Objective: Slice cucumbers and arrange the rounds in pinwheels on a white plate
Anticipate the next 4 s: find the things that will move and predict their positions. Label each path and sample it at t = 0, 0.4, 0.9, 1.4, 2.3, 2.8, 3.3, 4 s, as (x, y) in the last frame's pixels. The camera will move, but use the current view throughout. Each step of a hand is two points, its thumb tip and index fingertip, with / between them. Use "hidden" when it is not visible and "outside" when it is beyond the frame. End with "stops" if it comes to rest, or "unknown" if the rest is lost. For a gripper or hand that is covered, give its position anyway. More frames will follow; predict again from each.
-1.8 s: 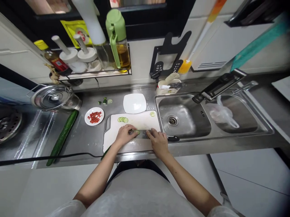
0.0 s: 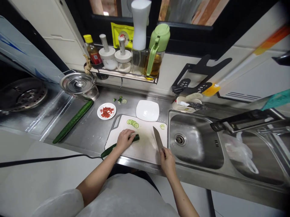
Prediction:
kitchen knife with black handle: (160, 145) (157, 147) (146, 143) (143, 144) (142, 141) stops
cucumber with cut end: (119, 146) (119, 146) (118, 146) (115, 147) stops
left hand: (134, 135)/(135, 132) (136, 139)/(137, 136) (135, 140)/(139, 137) stops
right hand: (161, 150)/(159, 147) (157, 149)/(156, 153) (148, 150)/(148, 150) (144, 151)/(144, 151) (144, 154)/(141, 150) stops

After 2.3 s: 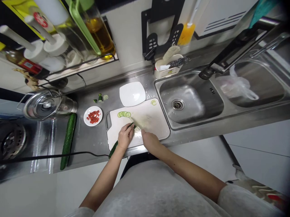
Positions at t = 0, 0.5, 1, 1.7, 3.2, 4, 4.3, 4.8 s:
kitchen knife with black handle: (140, 127) (138, 126) (137, 126) (139, 127) (140, 127) (156, 129) (157, 128) (159, 126)
thin cucumber round: hidden hidden hidden hidden hidden (142, 126) (141, 123) (130, 115)
left hand: (132, 129)/(135, 125) (132, 129)/(135, 126) (132, 129)/(135, 126) (133, 129)/(135, 126) (133, 128)/(135, 125) (142, 126)/(141, 124) (138, 122)/(139, 122) (127, 115)/(128, 114)
right hand: (145, 137)/(142, 135) (145, 134)/(141, 135) (145, 135)/(141, 134) (146, 135)/(142, 134) (148, 136)/(144, 134) (160, 130)/(152, 124) (163, 131)/(156, 125) (167, 131)/(160, 124)

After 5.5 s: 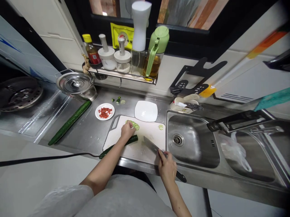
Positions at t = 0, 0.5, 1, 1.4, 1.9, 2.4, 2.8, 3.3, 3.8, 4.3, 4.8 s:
kitchen knife with black handle: (156, 150) (153, 148) (143, 144) (142, 144) (141, 142) (140, 142) (139, 141) (140, 141) stops
cucumber with cut end: (116, 146) (115, 147) (112, 147) stops
left hand: (133, 128)/(132, 126) (133, 139)/(135, 137) (131, 139)/(137, 137) (131, 139)/(137, 136) (132, 139)/(136, 137) stops
right hand: (162, 158)/(159, 150) (151, 150)/(151, 154) (146, 152)/(145, 151) (143, 152)/(142, 152) (144, 154)/(141, 152) (142, 152)/(140, 151) (143, 152)/(140, 150) (143, 153)/(140, 151) (143, 151)/(140, 151) (143, 152)/(139, 150) (145, 154)/(141, 151)

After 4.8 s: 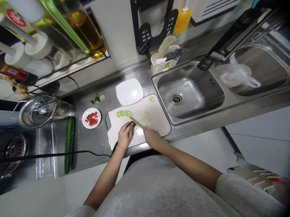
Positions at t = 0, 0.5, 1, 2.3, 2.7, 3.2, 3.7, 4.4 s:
kitchen knife with black handle: (140, 125) (146, 128) (151, 130) (156, 129) (155, 128) (144, 126) (140, 127) (137, 127)
cucumber with cut end: (116, 145) (119, 141) (127, 133) (127, 133) (127, 133) (117, 145) stops
thin cucumber round: hidden (137, 123) (138, 124) (136, 114) (132, 114) stops
left hand: (132, 128)/(134, 124) (125, 125)/(125, 121) (136, 127)/(132, 119) (132, 114)/(133, 110) (127, 111)/(128, 109) (132, 127)/(133, 123) (131, 127)/(133, 124) (132, 126)/(134, 126)
right hand: (148, 134)/(145, 132) (154, 132)/(148, 127) (156, 134)/(149, 126) (163, 133)/(157, 126) (161, 132)/(157, 126) (149, 133)/(149, 133) (145, 135)/(144, 134) (144, 135)/(142, 135)

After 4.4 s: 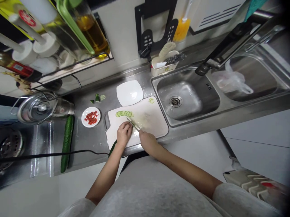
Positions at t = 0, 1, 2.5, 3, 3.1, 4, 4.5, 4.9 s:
kitchen knife with black handle: (136, 127) (137, 126) (137, 125) (137, 124) (137, 125) (152, 126) (151, 128) (150, 129)
cucumber with cut end: (114, 145) (116, 143) (118, 141) (118, 139) (118, 139) (123, 136) stops
thin cucumber round: hidden hidden hidden hidden hidden (139, 124) (139, 123) (134, 119)
left hand: (131, 126)/(133, 126) (131, 126)/(133, 126) (132, 126)/(133, 124) (132, 126)/(133, 124) (131, 125)/(133, 124) (135, 125)/(138, 121) (137, 121)/(137, 122) (131, 115)/(131, 118)
right hand: (143, 135)/(141, 135) (143, 134)/(140, 134) (144, 134)/(141, 133) (144, 133)/(140, 132) (143, 133)/(140, 132) (155, 127)/(149, 121) (156, 130)/(149, 124) (157, 130)/(149, 125)

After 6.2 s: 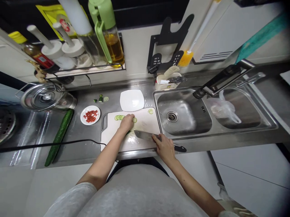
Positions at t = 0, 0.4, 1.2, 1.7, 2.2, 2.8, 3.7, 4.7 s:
kitchen knife with black handle: (151, 137) (153, 133) (151, 132) (151, 132) (154, 129) (160, 135) (144, 138) (135, 138)
cucumber with cut end: (127, 133) (119, 137) (99, 131) (98, 126) (98, 132) (102, 132) stops
thin cucumber round: (135, 120) (134, 120) (134, 120) (134, 120) (134, 120) (135, 120) (127, 130) (127, 130)
left hand: (131, 120)/(135, 117) (125, 128)/(124, 124) (110, 129)/(105, 123) (106, 122)/(102, 119) (111, 121)/(108, 117) (133, 121)/(134, 119) (124, 131)/(125, 128) (123, 130)/(125, 129)
right hand: (158, 141)/(152, 135) (157, 138)/(154, 132) (155, 136)/(151, 131) (156, 135)/(153, 131) (155, 133)/(154, 133) (160, 138)/(161, 142) (148, 142)/(148, 144) (143, 145)/(140, 144)

